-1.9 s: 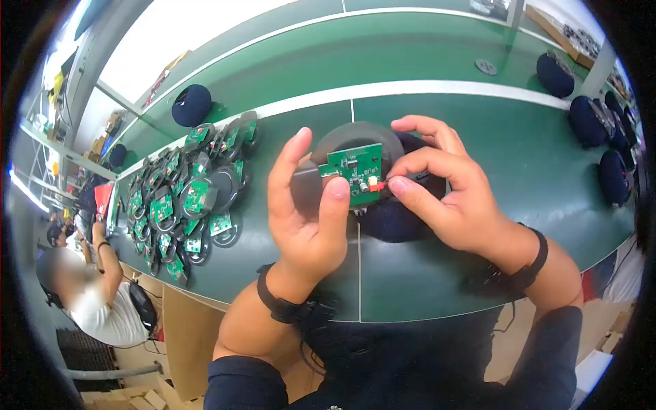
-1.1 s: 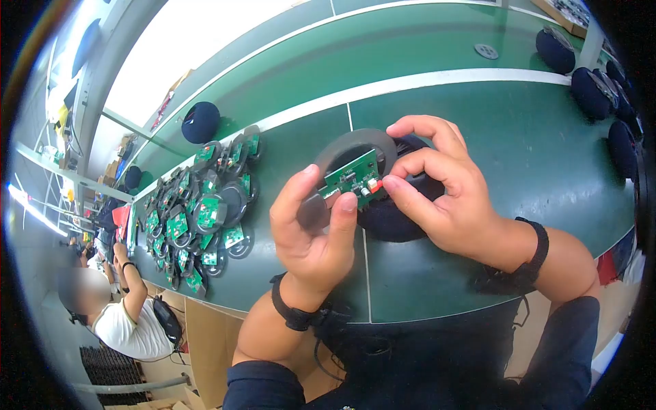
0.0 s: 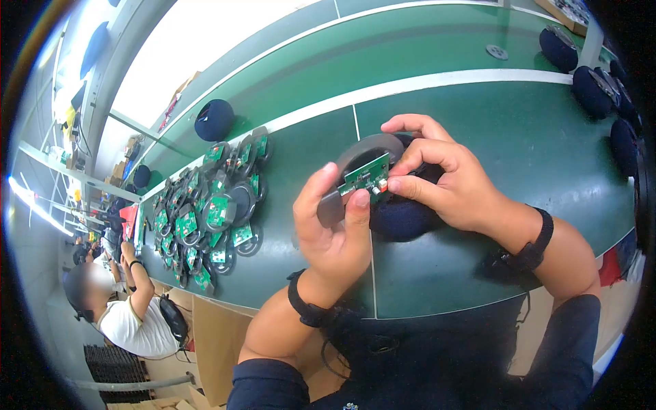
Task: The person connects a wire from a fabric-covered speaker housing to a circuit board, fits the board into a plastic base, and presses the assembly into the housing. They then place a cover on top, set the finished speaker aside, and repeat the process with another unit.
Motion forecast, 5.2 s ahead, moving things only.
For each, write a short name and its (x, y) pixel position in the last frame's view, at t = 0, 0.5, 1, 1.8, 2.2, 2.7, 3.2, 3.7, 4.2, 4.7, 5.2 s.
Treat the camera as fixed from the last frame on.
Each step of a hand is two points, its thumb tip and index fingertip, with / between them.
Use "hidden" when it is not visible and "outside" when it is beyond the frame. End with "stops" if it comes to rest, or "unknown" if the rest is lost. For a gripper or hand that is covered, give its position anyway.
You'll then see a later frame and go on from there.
round gray cover with green circuit board: (364, 172) (352, 169) (399, 235) (337, 182) (337, 181) (333, 178) stops
left hand: (368, 201)/(320, 162) (342, 182)/(306, 151) (398, 259)/(390, 246) (317, 183)/(319, 155) (318, 179)/(316, 154) (313, 176)/(310, 153) (308, 176)/(312, 151) (308, 173)/(310, 150) (309, 172)/(310, 149) (316, 177)/(307, 147) (322, 182)/(306, 148)
right hand: (395, 187)/(403, 183) (404, 215)/(386, 135) (435, 196)/(404, 140) (371, 136)/(357, 109) (374, 134)/(369, 138) (373, 172)/(374, 165) (378, 171)/(379, 165) (373, 166)/(376, 163) (373, 169)/(375, 165) (374, 174)/(371, 168) (375, 178)/(377, 171)

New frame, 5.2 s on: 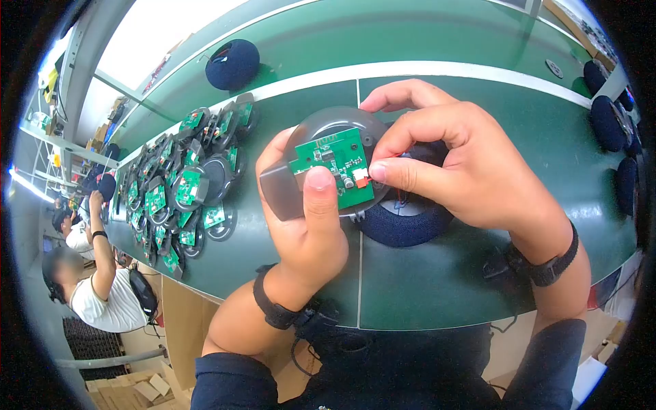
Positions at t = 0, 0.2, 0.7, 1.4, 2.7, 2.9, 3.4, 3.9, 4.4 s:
round gray cover with green circuit board: (332, 164) (331, 166) (337, 163) (344, 163) (353, 142) (353, 145) (354, 142) (358, 145) (372, 181)
left hand: (316, 177)/(298, 125) (318, 179)/(297, 127) (327, 173)/(309, 124) (338, 168)/(319, 121) (316, 153)/(298, 116) (317, 152)/(307, 118) (316, 144)/(311, 113) (309, 156)/(299, 112) (338, 185)/(320, 154)
right hand: (386, 178)/(389, 169) (384, 181)/(386, 172) (388, 181)/(393, 171) (388, 175)/(423, 147) (391, 122)/(379, 88) (386, 123)/(381, 95) (388, 124)/(380, 88) (410, 124)/(397, 115) (413, 230)/(404, 168)

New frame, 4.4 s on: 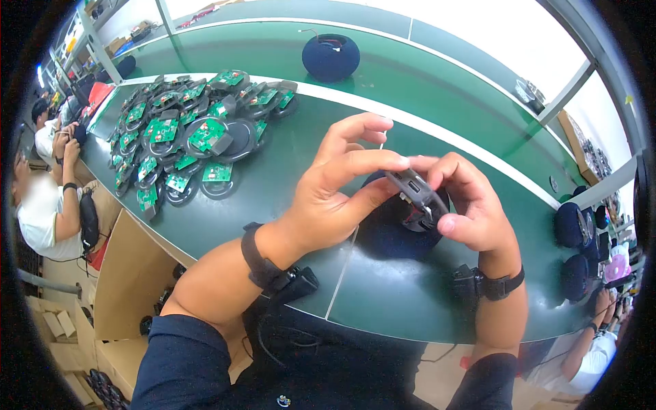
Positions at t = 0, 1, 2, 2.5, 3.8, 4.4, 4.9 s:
round gray cover with green circuit board: (417, 193) (426, 202) (435, 205) (439, 206) (440, 210) (439, 204) (438, 212)
navy fabric speaker housing: (397, 222) (410, 218) (409, 217) (406, 218) (417, 223) (415, 219) (413, 227)
left hand: (388, 188)/(401, 162) (408, 191)/(416, 166) (423, 183)/(420, 170) (418, 198)/(420, 183) (424, 200)/(426, 189) (422, 184)/(426, 166) (418, 195)/(423, 177)
right hand: (435, 230)/(433, 194) (402, 238)/(428, 159) (403, 233)/(447, 142) (402, 226)/(442, 141) (404, 229)/(446, 137) (400, 232)/(451, 137) (399, 236)/(445, 139)

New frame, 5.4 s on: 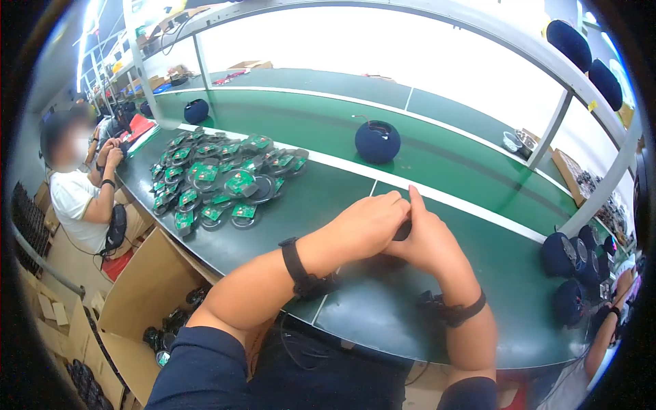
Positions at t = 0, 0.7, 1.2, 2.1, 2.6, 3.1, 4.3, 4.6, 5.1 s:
round gray cover with green circuit board: (403, 230) (473, 172) (485, 159) (492, 168) stops
navy fabric speaker housing: (390, 249) (466, 187) (479, 171) (487, 177) stops
navy fabric speaker housing: (377, 142) (377, 142) (377, 142) (392, 143) (389, 225) (366, 252) (371, 245) stops
round gray cover with green circuit board: (240, 184) (240, 184) (240, 184) (240, 184) (240, 184) (239, 184) (348, 176) (357, 193) (349, 198)
small gray plastic disc: hidden (426, 158) (426, 165) (431, 172) stops
left hand: (402, 224)/(402, 215) (421, 165)/(421, 162) (426, 176)/(425, 173) (410, 162)/(404, 141) (375, 256)/(390, 230) (250, 186)/(232, 168) (332, 167)/(328, 161) (341, 186)/(333, 172) (338, 181)/(335, 159)
right hand: (380, 247)/(415, 188) (462, 182)/(489, 172) (478, 165)/(501, 158) (413, 255)/(410, 234) (417, 243)/(430, 206) (387, 251)/(405, 236) (380, 225)/(381, 214) (382, 223)/(376, 219) (382, 224)/(380, 215)

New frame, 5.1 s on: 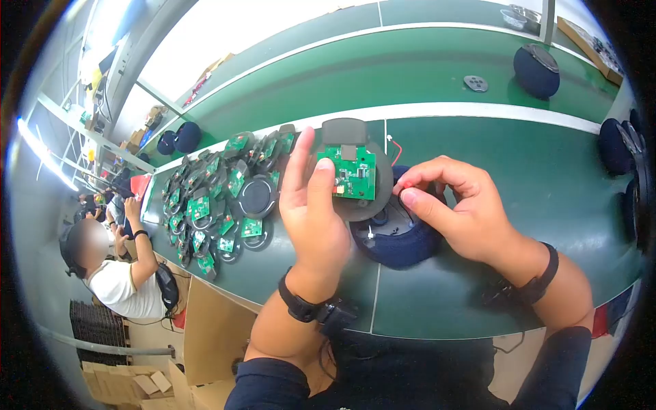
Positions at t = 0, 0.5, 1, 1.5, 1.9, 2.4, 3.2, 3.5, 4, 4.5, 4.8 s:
round gray cover with green circuit board: (352, 174) (358, 176) (362, 173) (380, 177) (387, 175) (389, 174) (411, 190) (398, 191) (396, 194) (390, 188) (390, 188)
left hand: (323, 162)/(307, 130) (330, 166)/(322, 138) (351, 179)/(310, 152) (372, 185)/(334, 146) (379, 187)/(339, 144) (380, 186)/(342, 141) (393, 206)/(363, 159) (379, 202)/(360, 151) (380, 208)/(349, 160) (378, 198)/(342, 157) (377, 197)/(341, 157)
right hand: (411, 199)/(403, 184) (409, 202)/(408, 193) (409, 208)/(401, 195) (414, 201)/(412, 194) (416, 201)/(420, 195) (418, 196)/(418, 190) (447, 138)/(436, 142) (435, 159)/(423, 175) (453, 144)/(435, 138) (438, 187)/(426, 175) (437, 193)/(436, 189)

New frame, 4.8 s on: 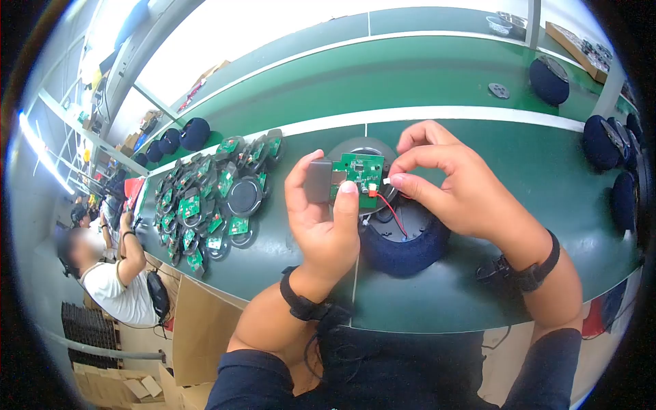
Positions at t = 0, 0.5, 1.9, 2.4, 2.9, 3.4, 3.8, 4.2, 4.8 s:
left hand: (348, 187)/(316, 152) (349, 186)/(315, 150) (358, 177)/(329, 142) (362, 180)/(332, 143) (354, 184)/(325, 146) (351, 185)/(322, 147) (352, 185)/(324, 147) (352, 185)/(324, 147) (348, 188)/(317, 155)
right hand: (403, 183)/(403, 180) (396, 192)/(398, 190) (394, 185)/(401, 182) (394, 184)/(398, 183) (470, 115)/(465, 136) (489, 152)/(479, 166) (485, 160)/(476, 176) (485, 194)/(470, 209) (421, 222)/(425, 212)

